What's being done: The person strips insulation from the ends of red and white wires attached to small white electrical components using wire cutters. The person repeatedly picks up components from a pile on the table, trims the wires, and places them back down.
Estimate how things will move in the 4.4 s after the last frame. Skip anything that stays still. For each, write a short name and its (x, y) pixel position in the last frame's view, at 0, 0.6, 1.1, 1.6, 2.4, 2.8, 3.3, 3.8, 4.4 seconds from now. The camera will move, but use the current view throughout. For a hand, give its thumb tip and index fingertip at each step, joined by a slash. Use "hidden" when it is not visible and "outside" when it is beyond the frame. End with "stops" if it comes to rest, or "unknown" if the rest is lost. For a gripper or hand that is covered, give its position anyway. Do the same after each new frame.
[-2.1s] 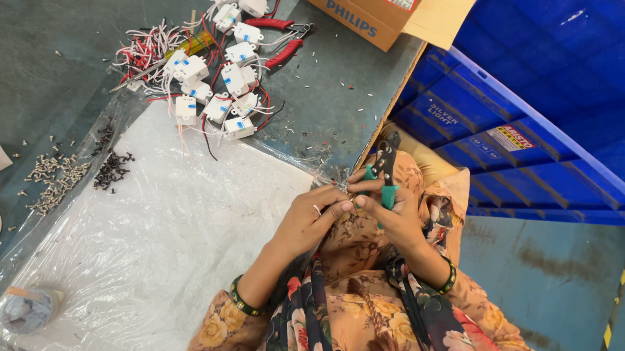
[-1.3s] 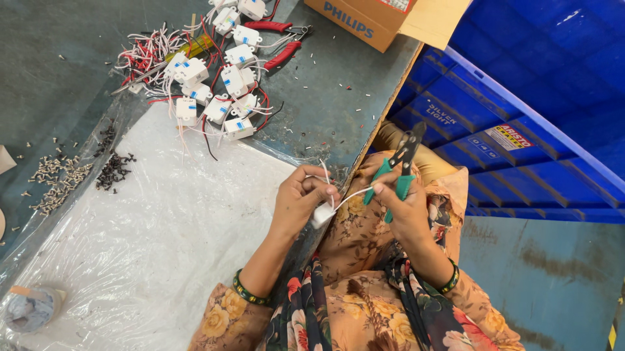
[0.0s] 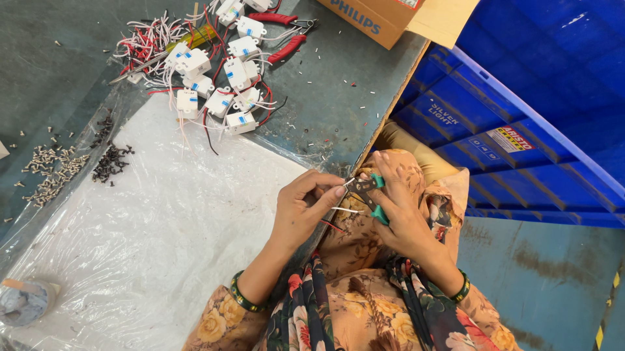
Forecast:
green-handled wire stripper: (369, 191) (373, 195) (370, 200) (363, 213) (409, 180) (411, 182) (402, 190) (408, 193) (409, 197)
white wired component: hidden hidden hidden hidden (311, 195) (292, 178) hidden hidden hidden
left hand: (341, 191)/(341, 184) (340, 191)/(341, 185) (343, 196)/(338, 200) (340, 196)/(341, 211) (297, 164)/(312, 171) (249, 156)/(238, 139) (325, 182)/(324, 168) (336, 194)/(331, 175) (327, 192)/(326, 183)
right hand: (378, 215)/(366, 191) (364, 214)/(377, 198) (366, 214)/(379, 206) (375, 234)/(349, 225) (417, 192)/(388, 190) (417, 194)/(390, 195) (398, 208)/(381, 205) (404, 213)/(388, 212) (403, 216)/(387, 215)

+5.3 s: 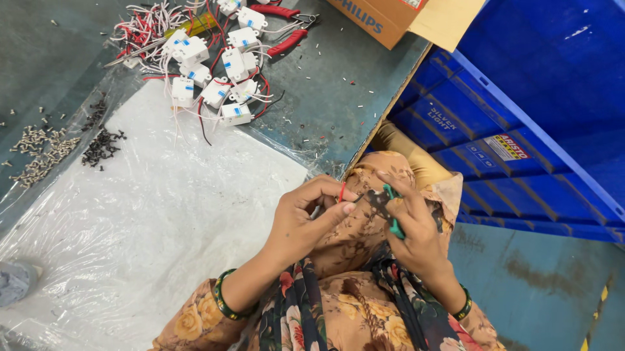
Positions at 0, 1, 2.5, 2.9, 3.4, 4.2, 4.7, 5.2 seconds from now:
green-handled wire stripper: (387, 206) (385, 207) (435, 182) (400, 191) (456, 168) (391, 189) (381, 192) (381, 196)
left hand: (351, 208)/(352, 199) (349, 209)/(353, 198) (344, 200)/(349, 200) (358, 214)/(360, 212) (357, 215)/(360, 213) (344, 191)/(348, 190) (350, 197)/(355, 195) (351, 200)/(356, 196)
right hand: (387, 221)/(381, 206) (379, 217)/(387, 208) (448, 192)/(414, 169) (379, 218)/(371, 205) (449, 174)/(442, 173) (391, 200)/(388, 190) (388, 210)/(381, 190) (384, 210)/(381, 192)

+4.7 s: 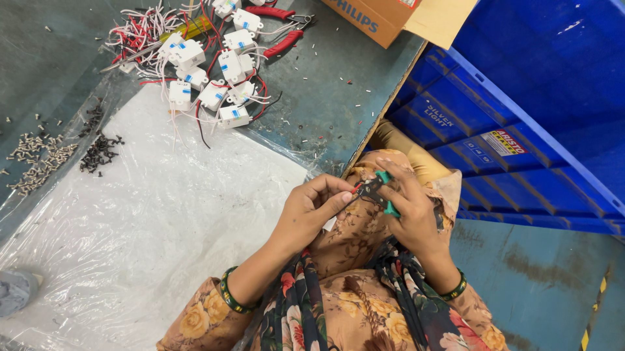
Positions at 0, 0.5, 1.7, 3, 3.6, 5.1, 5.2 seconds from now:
green-handled wire stripper: (378, 190) (379, 194) (370, 210) (436, 185) (432, 192) (432, 185) (433, 187)
bunch of white wired components: (237, 19) (237, 19) (237, 19) hidden (232, 42) (282, 118) (282, 118)
left hand: (347, 196)/(353, 194) (349, 198)/(353, 195) (351, 198)/(354, 201) outside (243, 14)/outside (241, 62)/(240, 41) (235, 43)/(224, 21)
right hand: (386, 208)/(378, 188) (382, 208)/(379, 190) (380, 211)/(355, 212) (438, 186)/(420, 193) (432, 191)/(418, 199) (431, 186)/(420, 194) (432, 185)/(420, 193)

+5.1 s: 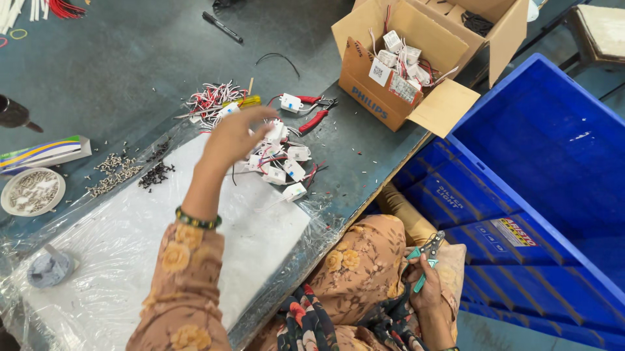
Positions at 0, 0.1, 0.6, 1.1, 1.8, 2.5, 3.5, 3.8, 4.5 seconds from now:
green-handled wire stripper: (426, 255) (425, 257) (425, 251) (420, 246) (373, 204) (368, 208) (363, 216) (346, 216) (344, 217)
white wired component: (290, 102) (290, 102) (296, 112) (187, 126) (327, 243) (303, 254) (314, 247) (306, 239) (304, 237)
left hand: (272, 127)/(275, 115) (271, 115)/(268, 101) (297, 121)/(296, 103) (194, 143)/(189, 126) (323, 249)/(322, 242) (329, 232)/(327, 234) (321, 213)/(327, 210) (315, 207)/(320, 204) (318, 212)/(323, 204)
right hand: (425, 257)/(413, 262) (425, 255)/(412, 260) (423, 250)/(411, 256) (419, 244)/(408, 248) (353, 220)/(351, 214) (343, 227)/(343, 223) (345, 224)/(341, 217) (345, 227)/(337, 206) (341, 226)/(339, 210)

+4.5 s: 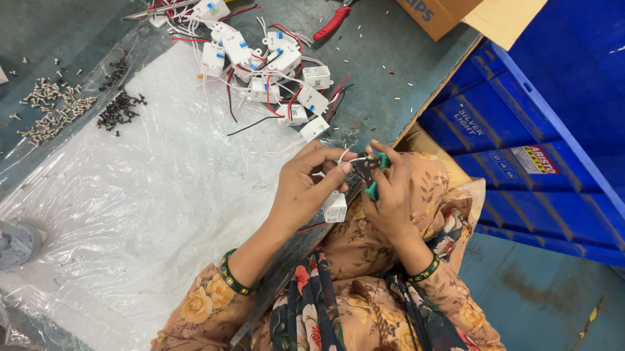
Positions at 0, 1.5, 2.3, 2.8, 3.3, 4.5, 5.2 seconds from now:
green-handled wire stripper: (371, 170) (358, 186) (401, 150) (406, 144) (398, 184) (398, 201) (403, 188)
white wired component: (334, 207) hidden hidden hidden (324, 198) (336, 206) (332, 203)
left hand: (347, 169)/(352, 158) (341, 166)/(345, 171) (353, 175)/(350, 176) (335, 156)/(348, 156) (348, 163)/(351, 159) stops
right hand: (366, 180)/(365, 161) (370, 202)/(338, 188) (373, 167)/(371, 163) (380, 154)/(375, 149) (373, 195)/(366, 189) (373, 208)/(367, 202) (378, 199)/(371, 191)

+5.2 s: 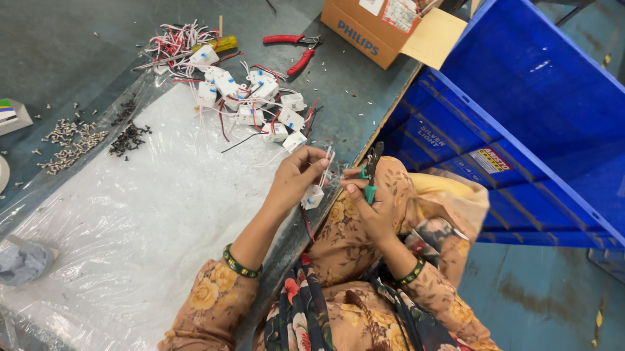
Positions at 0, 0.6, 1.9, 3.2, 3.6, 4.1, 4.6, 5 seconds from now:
green-handled wire stripper: (368, 175) (349, 171) (350, 174) (376, 156) (363, 164) (361, 165) (351, 163) (348, 159)
white wired component: (312, 197) hidden hidden hidden (271, 158) (291, 184) (310, 209) (309, 204)
left hand: (325, 161)/(328, 160) (327, 164)/(330, 163) (326, 167)/(328, 166) (301, 155)/(308, 166) (230, 113)/(237, 116) (295, 184)/(298, 179) (319, 185)/(311, 186) (316, 176)/(312, 170)
right hand: (349, 187)/(343, 182) (353, 183)/(349, 173) (351, 187)/(349, 170) (379, 162)/(352, 156) (362, 172)/(343, 174) (354, 177)/(342, 177) (329, 180)/(326, 175) (326, 176)/(322, 173)

